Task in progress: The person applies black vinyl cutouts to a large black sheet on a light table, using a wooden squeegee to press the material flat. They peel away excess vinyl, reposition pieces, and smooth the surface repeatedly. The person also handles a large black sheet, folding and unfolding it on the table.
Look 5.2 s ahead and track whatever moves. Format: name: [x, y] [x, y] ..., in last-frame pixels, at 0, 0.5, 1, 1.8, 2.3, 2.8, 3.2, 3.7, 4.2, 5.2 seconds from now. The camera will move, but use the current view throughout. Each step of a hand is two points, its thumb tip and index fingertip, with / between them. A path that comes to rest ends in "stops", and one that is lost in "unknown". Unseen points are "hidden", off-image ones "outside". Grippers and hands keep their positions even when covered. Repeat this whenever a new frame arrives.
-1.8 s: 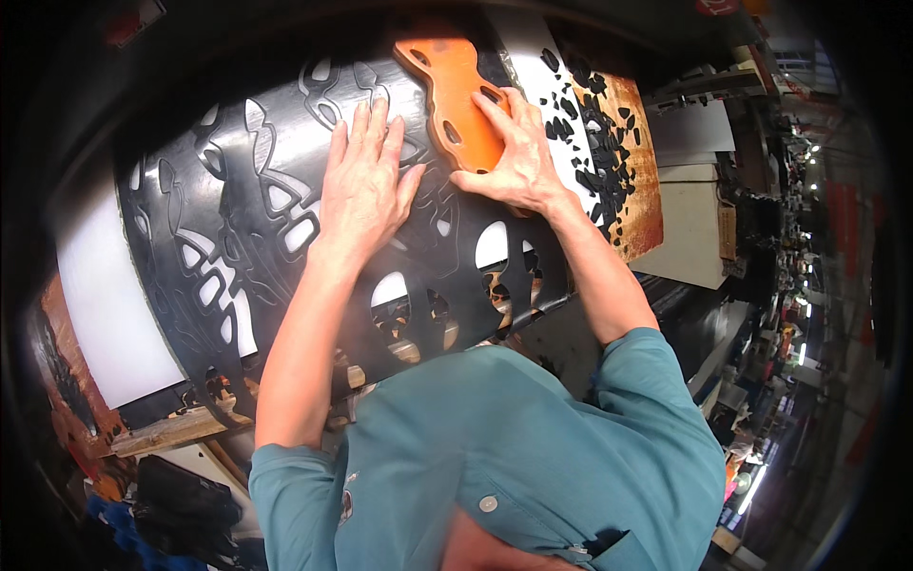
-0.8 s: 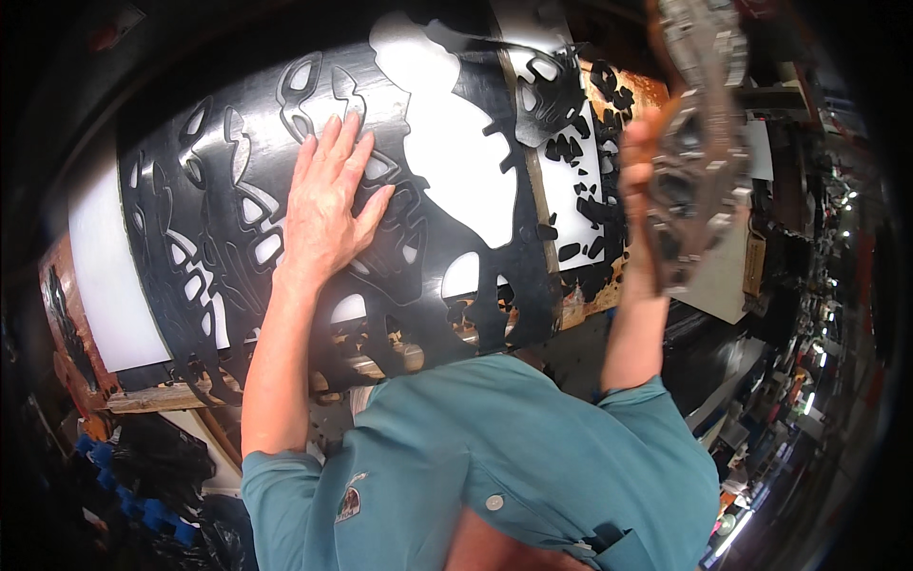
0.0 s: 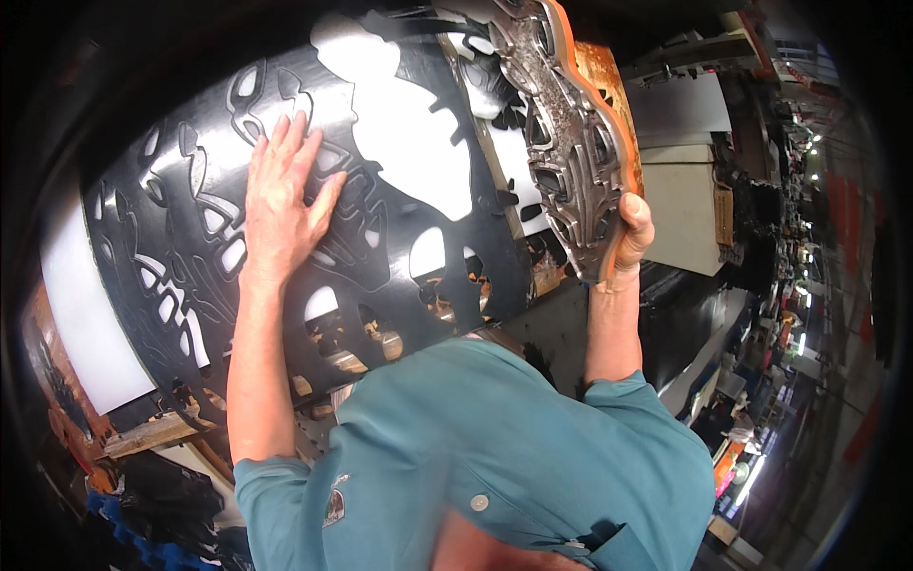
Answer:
orange-backed metal cutting die: [571, 128] [614, 177] [574, 158] [569, 214] [554, 218] [540, 212] [554, 214] [563, 177] [552, 164] [464, 177]
large black die-cut sheet: [307, 228] [307, 228] [307, 228] [307, 228] [307, 228] [307, 228] [307, 228] [307, 228] [307, 228] [281, 207]
left hand: [333, 176]/[316, 130] [332, 176]/[323, 134] [303, 271]/[294, 236] [524, 281]/[555, 256] [504, 288]/[531, 264] [484, 286]/[502, 266] [488, 353]/[488, 341] [444, 275]/[451, 262] [298, 231]/[298, 217] [145, 325]/[151, 320]
right hand: [632, 198]/[587, 138] [685, 231]/[605, 161] [575, 211]/[582, 175] [658, 261]/[589, 203] [618, 267]/[546, 214] [601, 256]/[526, 214] [634, 232]/[568, 182] [650, 234]/[529, 180] [567, 243]/[554, 183] [251, 324]/[219, 290]

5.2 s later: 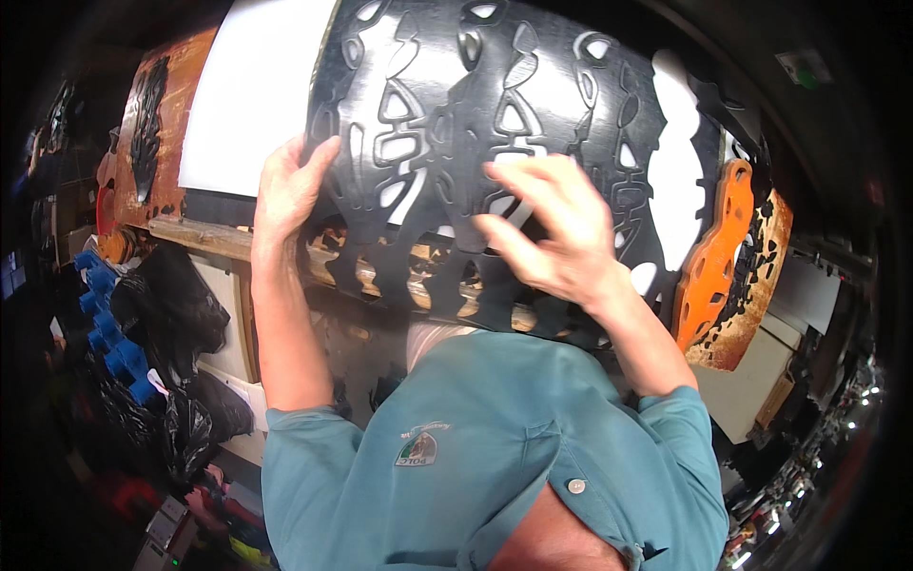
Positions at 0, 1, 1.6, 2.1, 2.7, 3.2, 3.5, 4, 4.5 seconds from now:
large black die-cut sheet: [521, 150] [509, 163] [483, 157] [483, 157] [483, 157] [480, 193] [481, 200] [447, 170] [447, 170]
bunch of black perforated cutouts: [378, 121] [390, 140] [393, 148] [604, 56] [478, 82] [499, 110] [513, 155] [533, 153] [524, 160]
black jagged scrap strip: hidden hidden hidden [284, 199] [366, 98] [440, 20] stops
left hand: [334, 139]/[335, 141] [367, 169]/[377, 165] [348, 159]/[373, 174] [176, 218]/[201, 216] [383, 145]/[402, 125] [411, 209]/[415, 197] [425, 198]/[428, 180] [470, 209]/[459, 183] [484, 166]/[474, 178]
right hand: [493, 224]/[503, 174] [378, 199]/[371, 139] [382, 143]/[373, 137] [614, 37]/[623, 57] [484, 126]/[458, 59] [529, 200]/[511, 157] [474, 263]/[484, 215] [553, 162]/[525, 189] [529, 173]/[507, 200]

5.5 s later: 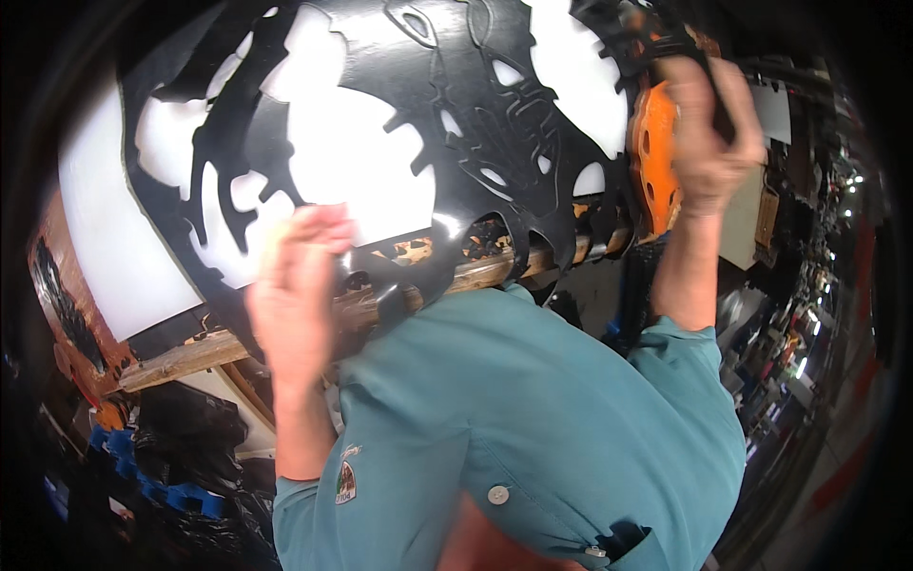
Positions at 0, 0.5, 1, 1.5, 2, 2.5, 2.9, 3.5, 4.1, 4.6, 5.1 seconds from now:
large black die-cut sheet: [421, 164] [419, 164] [420, 154] [436, 87] stops
bunch of black perforated cutouts: [671, 43] [518, 119] [526, 122] [537, 94] [530, 95] [585, 93] [575, 73] [556, 95] [726, 85] [463, 86] [441, 133]
left hand: [309, 241]/[315, 209] [462, 199]/[453, 214] [494, 169]/[513, 178] [463, 185]/[443, 179] [534, 173]/[513, 145] [314, 127]/[333, 147] [354, 126]/[360, 128] [527, 157]/[511, 131] [185, 144]/[202, 171] [394, 163]/[435, 157] [393, 186]/[428, 179]
right hand: [664, 83]/[677, 63] [560, 200]/[553, 169] [538, 206]/[545, 174] [604, 111]/[576, 127] [565, 125]/[535, 125] [666, 95]/[638, 62] [658, 85]/[633, 60] [571, 126]/[541, 121] [784, 139]/[775, 119] [452, 199]/[458, 181] [645, 89]/[651, 46]

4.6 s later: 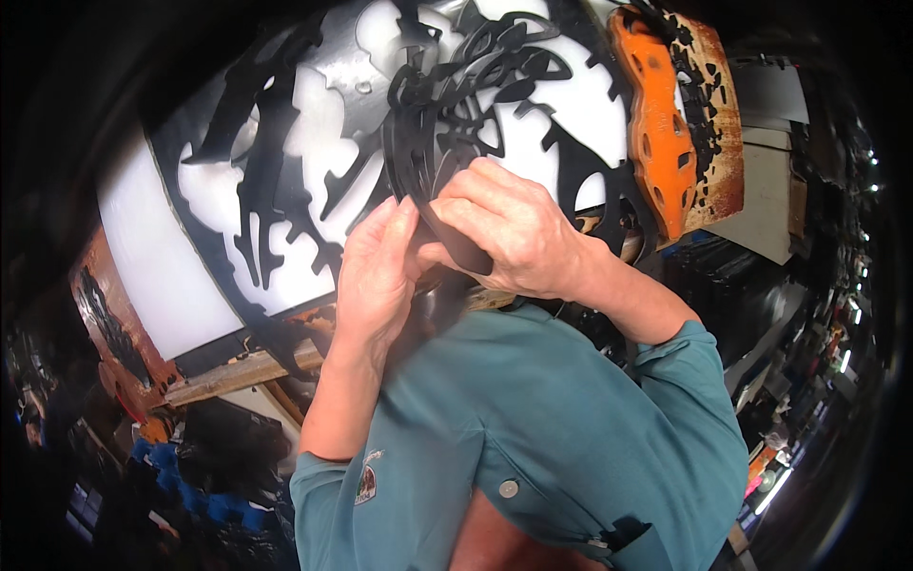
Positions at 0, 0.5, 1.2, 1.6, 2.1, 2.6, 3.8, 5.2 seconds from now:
bunch of black perforated cutouts: [449, 121] [431, 169] [467, 107] hidden [703, 86] [693, 69] [551, 91] [614, 95]
left hand: [398, 199]/[436, 189] [401, 218]/[435, 208] [424, 220]/[449, 200] [540, 89]/[550, 98] outside outside [482, 47]/[481, 35] [610, 166]/[590, 110]
right hand: [451, 226]/[452, 210] [606, 96]/[605, 50] [495, 174]/[493, 159] unknown

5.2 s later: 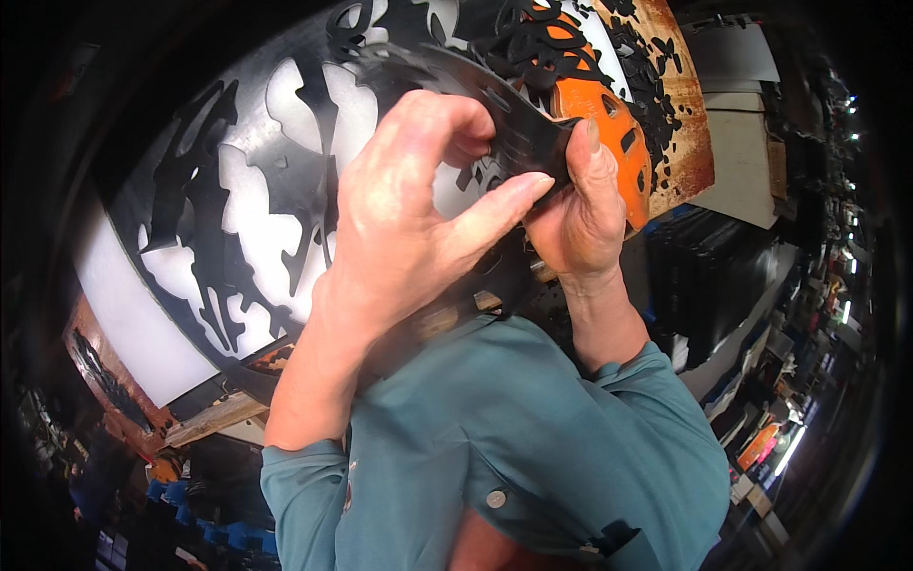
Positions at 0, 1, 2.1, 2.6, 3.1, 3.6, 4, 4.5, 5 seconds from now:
bunch of black perforated cutouts: [506, 100] [491, 127] [479, 119] [686, 68] [780, 65] [727, 191] [566, 245] [506, 262] [368, 324]
left hand: [517, 181]/[477, 126] [480, 176]/[451, 164] [441, 141]/[430, 174] [273, 183]/[286, 212] [311, 197]/[304, 177] [265, 273]/[125, 141] [345, 192]/[340, 165] [345, 271]/[308, 179] [142, 359]/[186, 254]
right hand: [576, 116]/[520, 113] [523, 141]/[492, 160] [500, 117]/[473, 140] [781, 109]/[768, 89] unknown

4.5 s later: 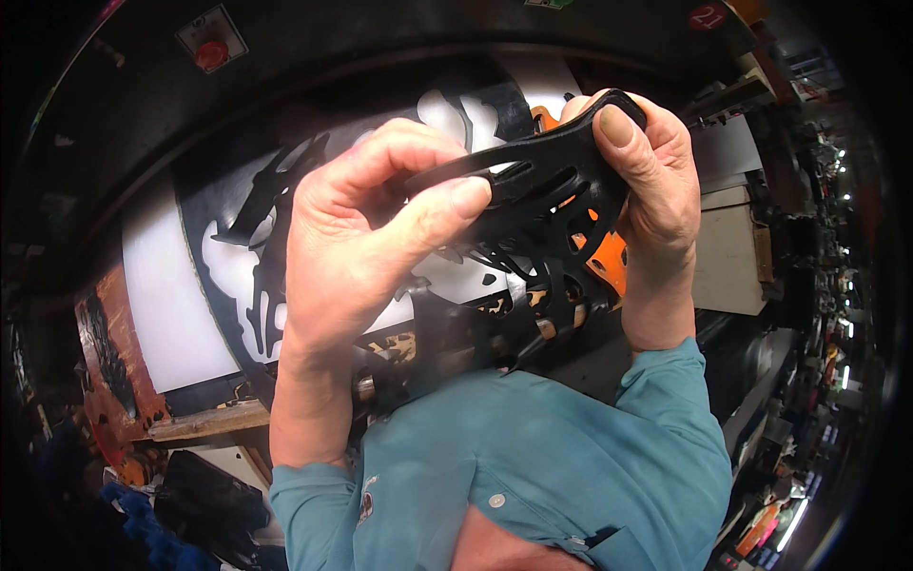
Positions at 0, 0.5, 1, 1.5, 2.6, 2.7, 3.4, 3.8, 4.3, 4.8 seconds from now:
bunch of black perforated cutouts: [535, 200] [483, 221] [476, 192] [484, 162] [319, 269] [319, 275] [292, 358] [160, 424] [174, 439] [171, 418]
left hand: [473, 206]/[469, 168] [381, 193]/[422, 170] [362, 207]/[373, 172] [339, 179]/[342, 164] [306, 355]/[313, 322] [308, 359]/[314, 328] [236, 435]/[240, 413] [139, 480]/[130, 443] [168, 480]/[156, 448] [165, 451]/[164, 416]
right hand: [611, 109]/[562, 125] [531, 115]/[500, 129] [515, 79]/[492, 118] [570, 58]/[538, 89] [366, 365]/[324, 339] [366, 370]/[327, 346] [411, 197]/[405, 190] [366, 229]/[354, 220] [209, 463]/[179, 454] [206, 445]/[175, 441]

